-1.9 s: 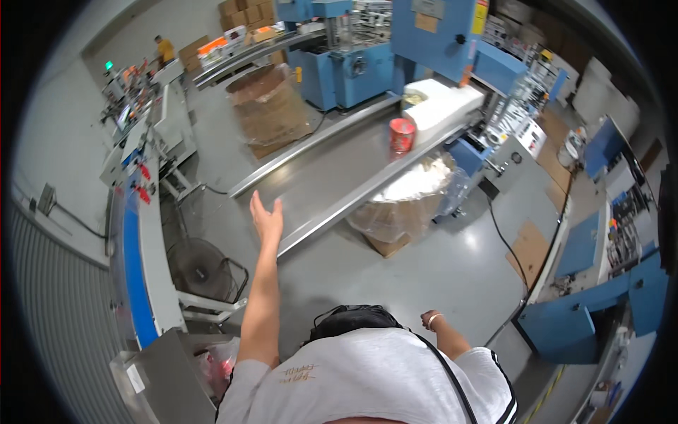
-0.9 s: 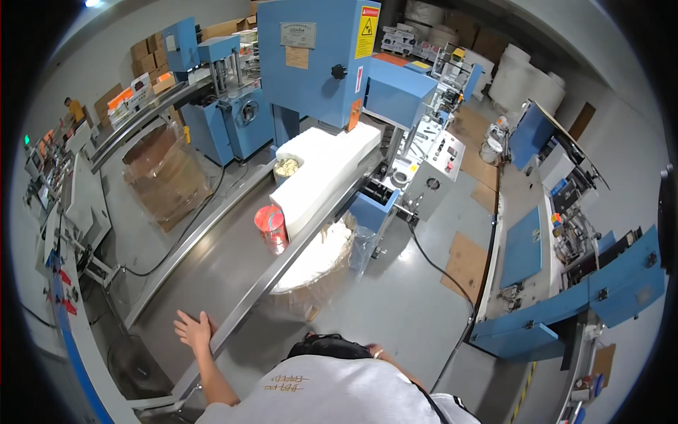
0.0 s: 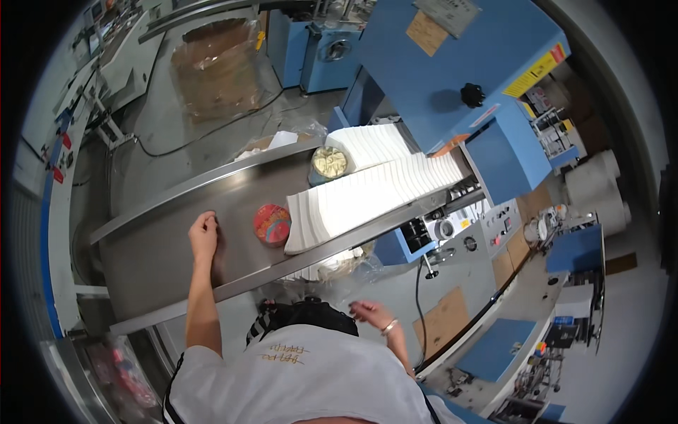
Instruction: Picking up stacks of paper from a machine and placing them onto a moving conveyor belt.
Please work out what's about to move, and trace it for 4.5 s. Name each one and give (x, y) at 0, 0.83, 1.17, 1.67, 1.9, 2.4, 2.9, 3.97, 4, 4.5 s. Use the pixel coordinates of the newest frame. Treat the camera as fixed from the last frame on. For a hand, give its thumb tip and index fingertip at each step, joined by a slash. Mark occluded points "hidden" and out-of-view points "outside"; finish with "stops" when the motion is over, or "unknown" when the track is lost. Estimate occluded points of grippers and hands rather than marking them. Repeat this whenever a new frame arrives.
red cylindrical can: (271, 226) (271, 226) (271, 226) (271, 226) (271, 226) (270, 229) (264, 246) (261, 251) stops
left hand: (210, 216)/(212, 214) (206, 220)/(204, 218) (215, 217)/(214, 214) (245, 227)/(246, 221) (255, 237)/(251, 216) (282, 238)/(267, 197) (278, 250)/(262, 221) (211, 220)/(214, 221) (210, 220)/(213, 221) (205, 217)/(210, 220)
right hand: (353, 307)/(351, 308) (323, 173)/(322, 147) (303, 187)/(302, 175) (247, 292)/(247, 276) (253, 278)/(254, 270) (301, 247)/(298, 232) (301, 247)/(299, 232) (227, 259)/(235, 259) (226, 259)/(235, 259) (231, 255)/(241, 258)

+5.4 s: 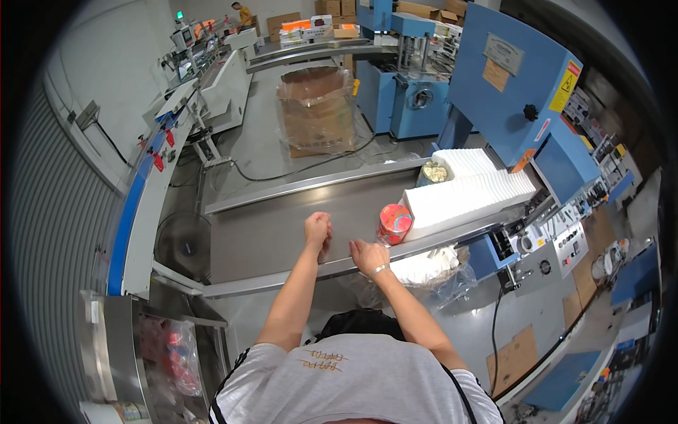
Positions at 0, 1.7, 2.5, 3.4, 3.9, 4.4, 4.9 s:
left hand: (325, 215)/(329, 215) (325, 216)/(329, 215) (318, 209)/(314, 204) (314, 205)/(326, 212) (306, 202)/(316, 212) (311, 202)/(319, 223) (295, 213)/(312, 229)

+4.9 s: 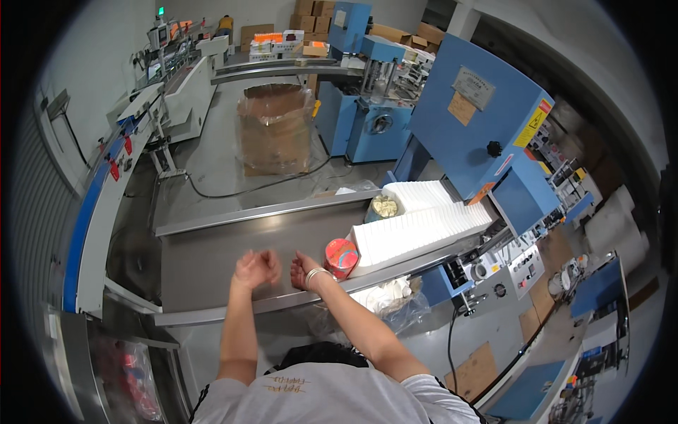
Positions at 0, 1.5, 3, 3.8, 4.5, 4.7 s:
left hand: (247, 244)/(264, 261) (267, 255)/(267, 266) (264, 255)/(266, 265) (254, 244)/(258, 255) (263, 253)/(262, 266) (262, 253)/(260, 266)
right hand: (295, 251)/(293, 260) (288, 249)/(281, 264) (283, 253)/(279, 267) (283, 255)/(282, 268) (276, 259)/(277, 271) (277, 259)/(277, 272)

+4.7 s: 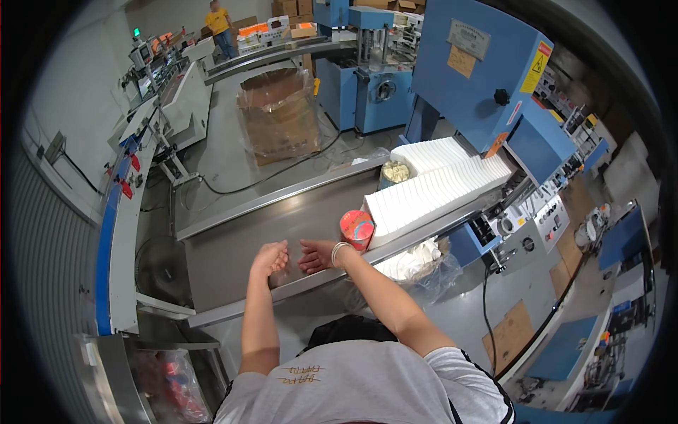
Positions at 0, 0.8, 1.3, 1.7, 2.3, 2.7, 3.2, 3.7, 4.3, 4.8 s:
left hand: (284, 237)/(285, 250) (285, 237)/(287, 247) (286, 239)/(286, 249) (280, 234)/(284, 245) (282, 236)/(288, 248) (288, 240)/(290, 251) (255, 227)/(266, 236) (262, 228)/(267, 236) stops
right hand: (300, 240)/(303, 253) (297, 243)/(298, 254) (299, 241)/(300, 252) (300, 239)/(301, 252) (299, 244)/(302, 252) (298, 243)/(303, 251) (299, 246)/(303, 253) (292, 254)/(296, 257) (294, 231)/(293, 239) (291, 239)/(289, 248)

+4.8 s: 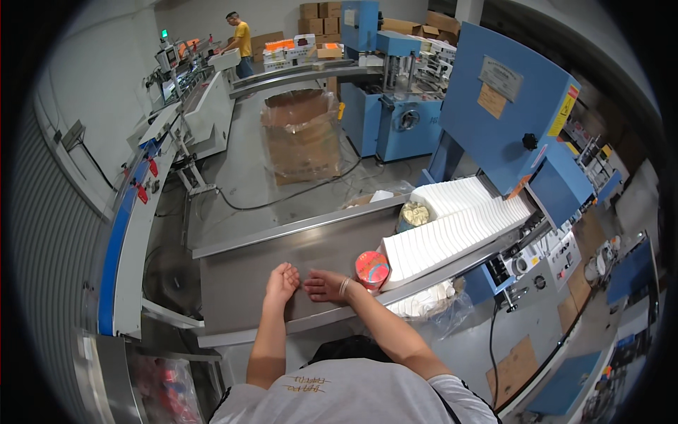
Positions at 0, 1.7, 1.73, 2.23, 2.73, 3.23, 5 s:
right hand: (310, 269)/(307, 278) (300, 291)/(300, 293) (300, 291)/(301, 293) (301, 286)/(302, 288) (303, 283)/(301, 287) (299, 286)/(300, 287) (306, 294)/(310, 291)

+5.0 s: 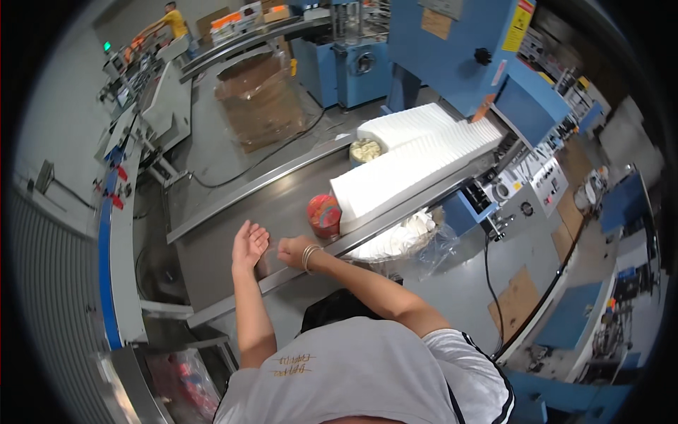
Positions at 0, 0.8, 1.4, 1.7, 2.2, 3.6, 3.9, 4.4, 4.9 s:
red cylindrical can: (324, 215) (324, 215) (318, 217) (305, 201) (282, 195) stops
long stack of white folded paper: (413, 169) (413, 169) (413, 169) (413, 169) (409, 174) (403, 179) stops
left hand: (246, 222)/(256, 227) (259, 227)/(264, 234) (327, 231)/(313, 196) (320, 212)/(295, 184) (350, 245)/(344, 218) (347, 239)/(320, 223) (342, 239)/(315, 219) (339, 238)/(308, 218) (340, 236)/(310, 217)
right hand: (279, 255)/(283, 252) (292, 255)/(295, 253) (338, 221)/(335, 209) (342, 225)/(337, 212) (342, 230)/(334, 212) (447, 182)/(449, 177) (460, 177)/(469, 161) stops

